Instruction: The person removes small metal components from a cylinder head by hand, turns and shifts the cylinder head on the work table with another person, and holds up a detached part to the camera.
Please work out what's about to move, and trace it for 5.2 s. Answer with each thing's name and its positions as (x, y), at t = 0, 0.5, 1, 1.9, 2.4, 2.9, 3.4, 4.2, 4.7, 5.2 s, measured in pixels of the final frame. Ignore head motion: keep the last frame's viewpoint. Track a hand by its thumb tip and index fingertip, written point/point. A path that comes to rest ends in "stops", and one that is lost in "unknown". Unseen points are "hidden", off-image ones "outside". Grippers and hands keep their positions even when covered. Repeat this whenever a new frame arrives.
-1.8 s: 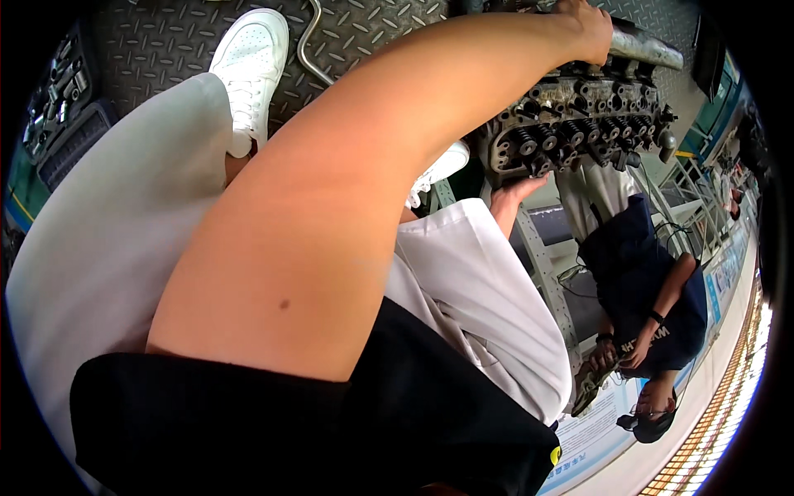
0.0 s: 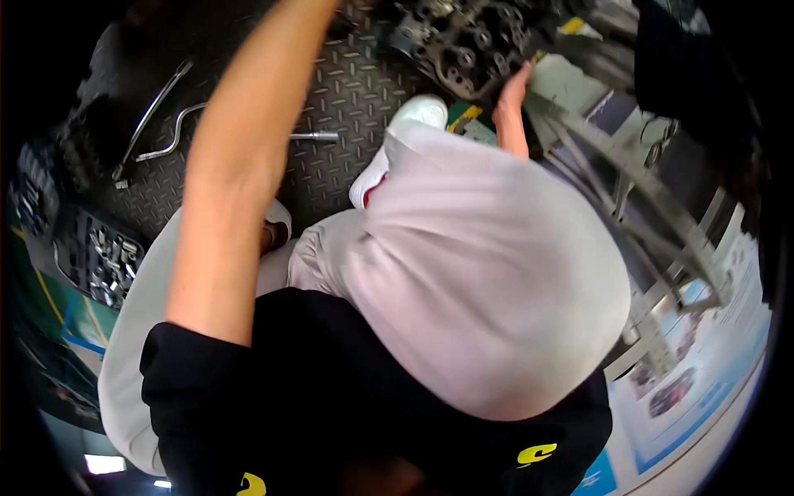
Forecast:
cylinder head with manifold: (478, 37) (478, 73) (473, 73) outside outside outside stops
right hand: (534, 68)/(510, 65) (531, 73)/(507, 80) (528, 73)/(512, 79) (493, 69)/(507, 61) (514, 58)/(489, 70) (513, 58)/(487, 71) unknown

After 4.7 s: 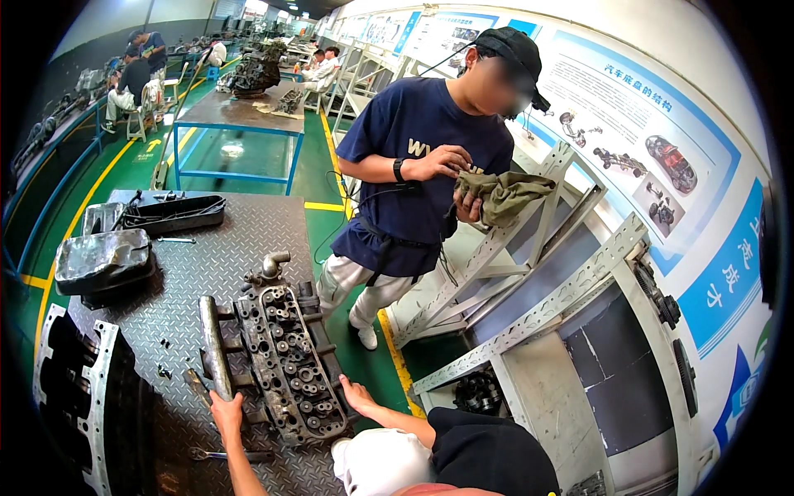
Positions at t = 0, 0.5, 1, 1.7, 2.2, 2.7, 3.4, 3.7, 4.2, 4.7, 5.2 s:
left hand: (236, 396)/(214, 392) (237, 395)/(215, 393) (236, 396)/(214, 393) (237, 395)/(216, 393) (237, 396)/(212, 391) (237, 396)/(209, 390) (236, 396)/(211, 389) (235, 396)/(209, 390) (238, 397)/(211, 392) (237, 396)/(212, 392) (223, 402)/(197, 390)

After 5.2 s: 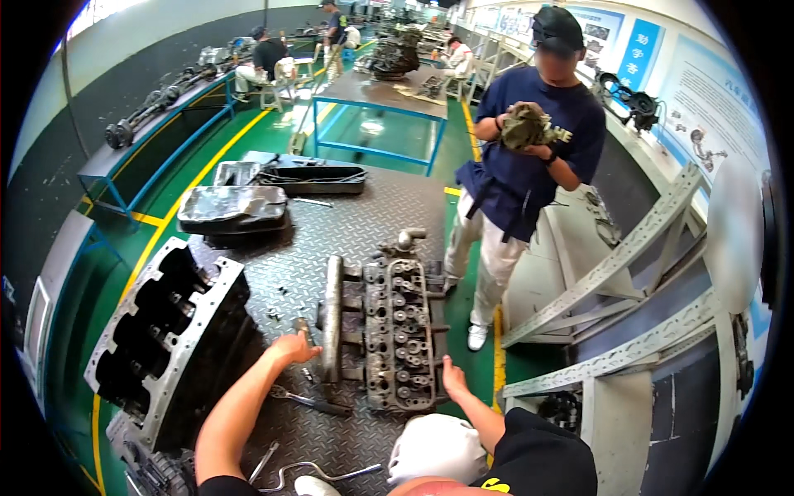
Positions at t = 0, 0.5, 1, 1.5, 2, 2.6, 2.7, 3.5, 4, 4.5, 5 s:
left hand: (320, 351)/(298, 336) (294, 342)/(285, 328) (311, 364)/(306, 346) (326, 351)/(309, 332) (331, 345)/(314, 331) (332, 342)/(313, 340) (334, 344)/(314, 342) (335, 349)/(322, 341) (340, 351)/(316, 340) (345, 351)/(318, 339) (347, 350)/(321, 340)

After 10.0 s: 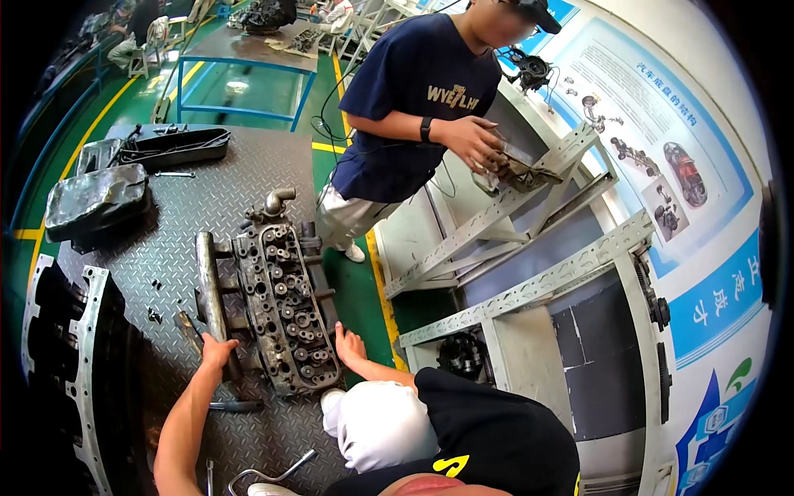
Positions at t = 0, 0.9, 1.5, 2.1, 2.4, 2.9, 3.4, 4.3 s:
cylinder head with manifold: (277, 306) (278, 306) (277, 309) (281, 302) (282, 305) (286, 307) (285, 309) (295, 298)
left hand: (234, 343)/(209, 333) (235, 343)/(214, 334) (235, 340)/(212, 332) (247, 330)/(215, 326) stops
right hand: (339, 323)/(345, 337) (339, 322)/(345, 335) (338, 322)/(344, 336) (349, 313)/(356, 323) stops

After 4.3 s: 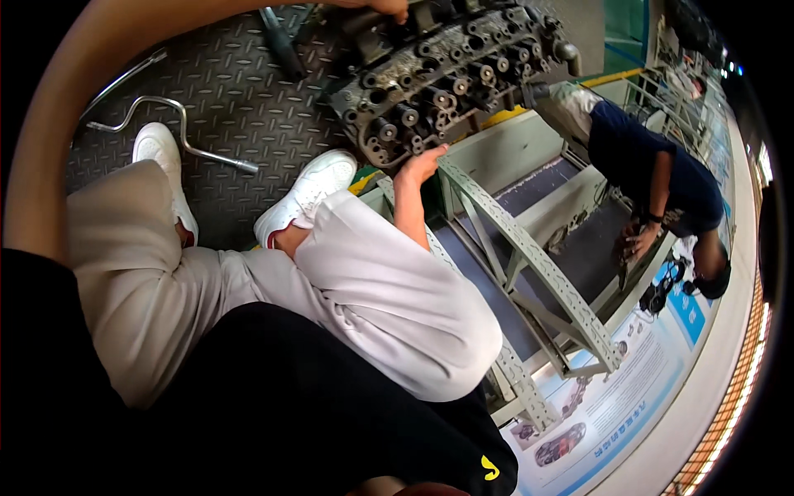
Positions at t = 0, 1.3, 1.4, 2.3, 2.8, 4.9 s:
cylinder head with manifold: (444, 77) (438, 74) (448, 75) (438, 70) (438, 60) (422, 54)
right hand: (449, 145)/(423, 147) (452, 144)/(426, 138) (454, 145)/(431, 140) (445, 146)/(422, 150) (436, 140)/(413, 146) (430, 141)/(413, 143)

